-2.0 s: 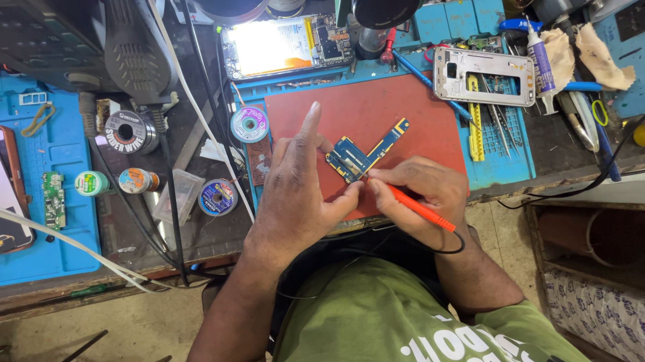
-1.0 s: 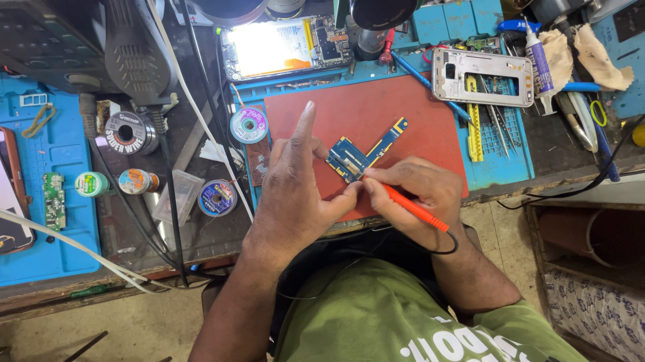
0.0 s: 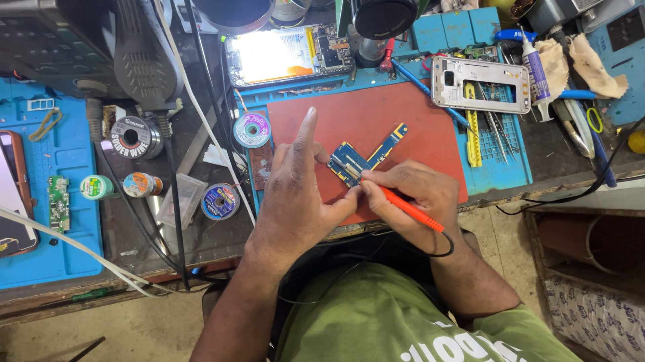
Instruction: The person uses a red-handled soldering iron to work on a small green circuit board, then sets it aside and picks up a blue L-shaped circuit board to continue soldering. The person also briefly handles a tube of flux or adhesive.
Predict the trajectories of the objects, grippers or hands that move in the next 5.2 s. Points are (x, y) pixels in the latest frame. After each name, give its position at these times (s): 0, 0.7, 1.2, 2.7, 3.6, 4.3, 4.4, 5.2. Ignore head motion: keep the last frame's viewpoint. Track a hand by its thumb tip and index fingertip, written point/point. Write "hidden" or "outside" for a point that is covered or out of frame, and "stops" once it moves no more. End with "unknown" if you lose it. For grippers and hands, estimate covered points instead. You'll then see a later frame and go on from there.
red-handled soldering iron: (396, 201) (399, 196) (394, 200) (397, 199) (399, 195) (512, 218) (547, 179) (609, 145)
purple flux paste syringe: (536, 73) (536, 73) (536, 73) (536, 73) (536, 73) (536, 73) (536, 73) (567, 90)
left hand: (359, 194)/(308, 109) (359, 195)/(309, 110) (359, 194)/(308, 109) (359, 195)/(308, 110) (358, 194)/(307, 109) (358, 191)/(312, 107) (357, 191)/(314, 107) (386, 237)/(380, 218)
right hand: (370, 183)/(369, 168) (369, 182)/(369, 166) (369, 182)/(368, 166) (371, 183)/(370, 168) (372, 180)/(371, 164) (492, 208)/(480, 182) (522, 171)/(525, 155) (557, 133)/(585, 133)

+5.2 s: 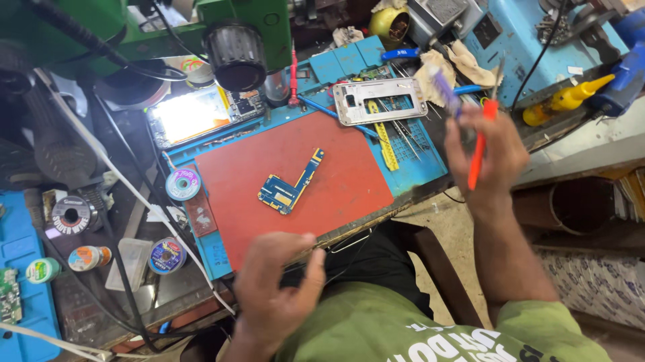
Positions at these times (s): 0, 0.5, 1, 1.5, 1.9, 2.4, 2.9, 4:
red-handled soldering iron: (485, 129) (372, 255) (366, 255) (366, 256) (352, 225) stops
purple flux paste syringe: (444, 90) (309, 247) (305, 246) (313, 240) (303, 218) stops
left hand: (317, 252)/(302, 237) (323, 266)/(290, 257) (311, 270)/(303, 255) (316, 270)/(308, 249) (362, 280)/(314, 221) (358, 270)/(316, 221) stops
right hand: (446, 127)/(462, 123) (337, 274)/(355, 258) (348, 305)/(349, 267) (361, 298)/(356, 267) (351, 266)/(350, 234) (349, 260)/(351, 232) stops

